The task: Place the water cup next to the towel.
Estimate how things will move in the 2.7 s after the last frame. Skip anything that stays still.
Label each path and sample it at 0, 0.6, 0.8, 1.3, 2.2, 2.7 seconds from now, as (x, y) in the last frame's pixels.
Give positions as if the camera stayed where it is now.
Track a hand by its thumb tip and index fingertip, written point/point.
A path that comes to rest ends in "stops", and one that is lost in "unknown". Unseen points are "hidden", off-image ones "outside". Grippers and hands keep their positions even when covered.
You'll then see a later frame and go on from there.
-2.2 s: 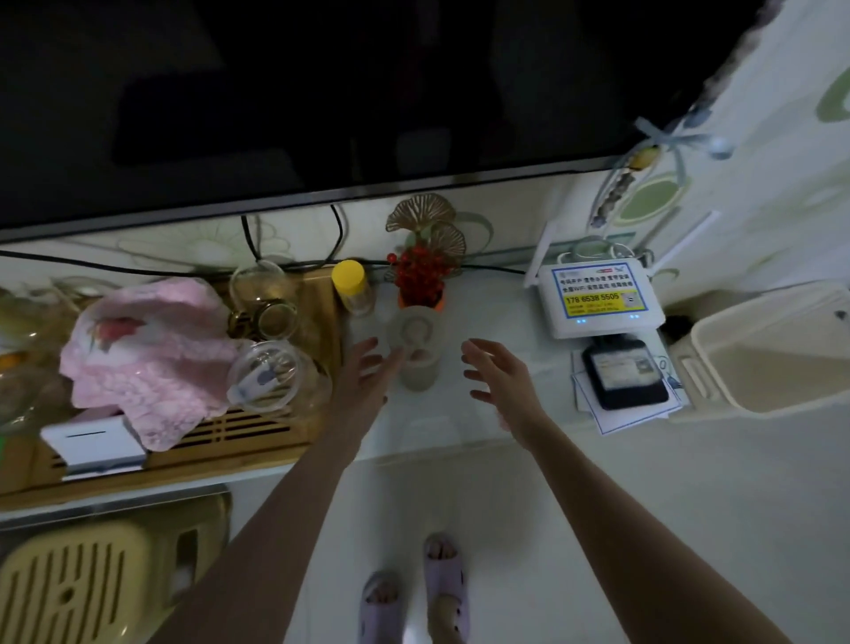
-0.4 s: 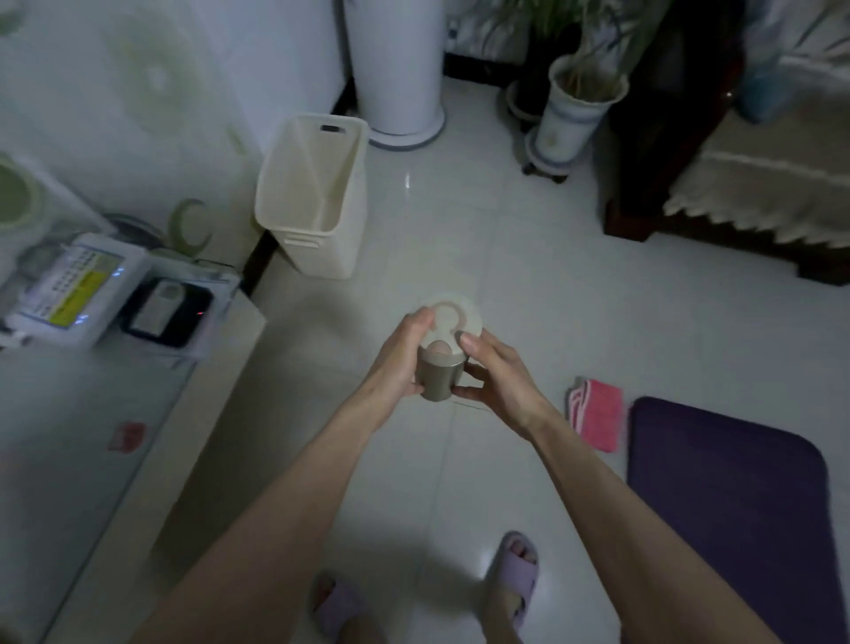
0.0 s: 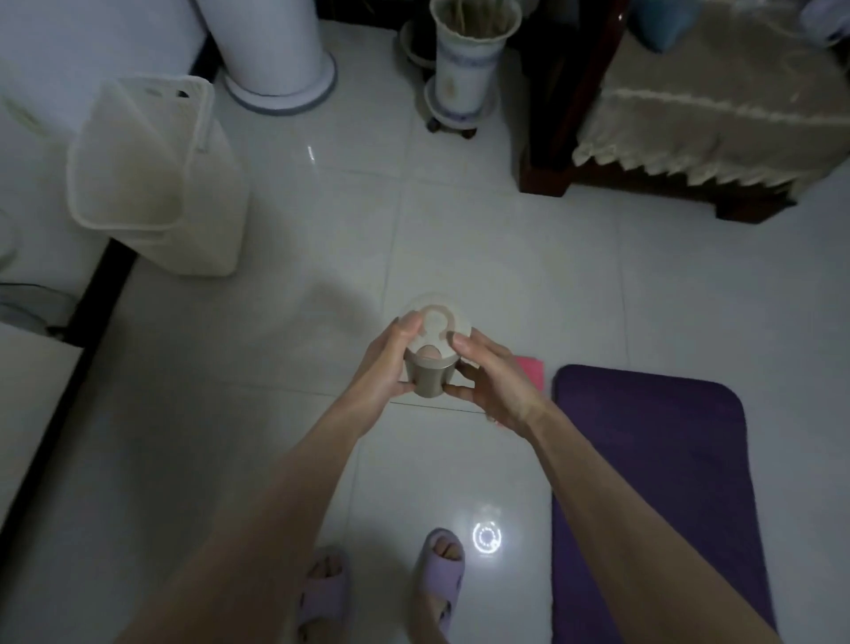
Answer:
translucent lidded water cup: (432, 344) (479, 358) stops
left hand: (418, 309)/(440, 315) (479, 339)/(487, 344) (477, 349)/(485, 351) (485, 351)/(494, 355) stops
right hand: (442, 341)/(428, 327) (488, 359)/(480, 349) (485, 365)/(480, 354) (490, 364)/(485, 353) stops

